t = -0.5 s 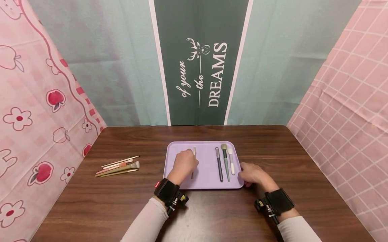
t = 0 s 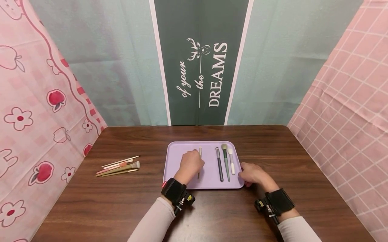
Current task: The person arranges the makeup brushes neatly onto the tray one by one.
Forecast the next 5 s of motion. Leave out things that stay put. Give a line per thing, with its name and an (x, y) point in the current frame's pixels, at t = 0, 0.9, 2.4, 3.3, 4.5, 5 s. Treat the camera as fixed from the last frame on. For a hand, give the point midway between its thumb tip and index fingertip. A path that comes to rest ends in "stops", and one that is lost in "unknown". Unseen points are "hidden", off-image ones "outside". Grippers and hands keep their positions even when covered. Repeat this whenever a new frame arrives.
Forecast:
slim olive brush with white tip: (199, 163) (210, 163) (213, 165) stops
left hand: (203, 163) (213, 163) (216, 165) (216, 163) (199, 160) (187, 162)

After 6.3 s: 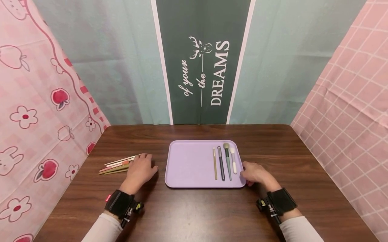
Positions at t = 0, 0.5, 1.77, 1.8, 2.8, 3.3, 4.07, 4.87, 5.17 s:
thin olive brush with small dark tip: (119, 171) (119, 171) (122, 172) (122, 172) (127, 170) (132, 168) (143, 167) (157, 165) (164, 165)
left hand: (155, 164) (139, 168) (126, 169) (125, 170) (130, 171) (135, 172) (145, 168) (160, 164) (167, 163)

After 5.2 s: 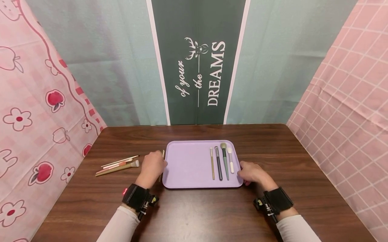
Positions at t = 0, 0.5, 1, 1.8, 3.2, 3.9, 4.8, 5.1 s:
thin olive brush with small dark tip: (161, 165) (169, 165) (176, 163) (190, 163) (203, 163) stops
left hand: (164, 164) (172, 163) (179, 162) (192, 161) (206, 161) stops

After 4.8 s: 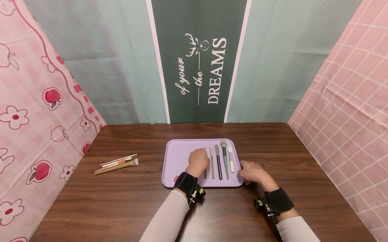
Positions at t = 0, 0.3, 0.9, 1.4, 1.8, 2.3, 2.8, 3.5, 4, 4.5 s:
left hand: (209, 161) (209, 161) (200, 156) (186, 158) (171, 160) (152, 164) (136, 167) (127, 170) (125, 169) (122, 168)

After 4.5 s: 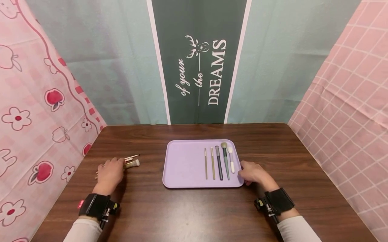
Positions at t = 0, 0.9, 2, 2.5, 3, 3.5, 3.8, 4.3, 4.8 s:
large olive brush with fluffy beige head: (118, 168) (123, 167) (137, 167) (147, 167) (156, 166) (165, 165) (171, 165) (181, 164) (190, 163)
left hand: (123, 169) (127, 168) (141, 166) (150, 165) (160, 163) (168, 161) (174, 161) (184, 159) (192, 158)

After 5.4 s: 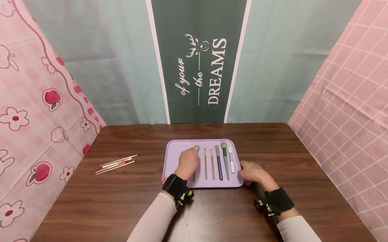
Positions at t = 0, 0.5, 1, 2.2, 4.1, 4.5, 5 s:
left hand: (198, 158) (199, 158) (200, 158) (171, 156) (121, 170) stops

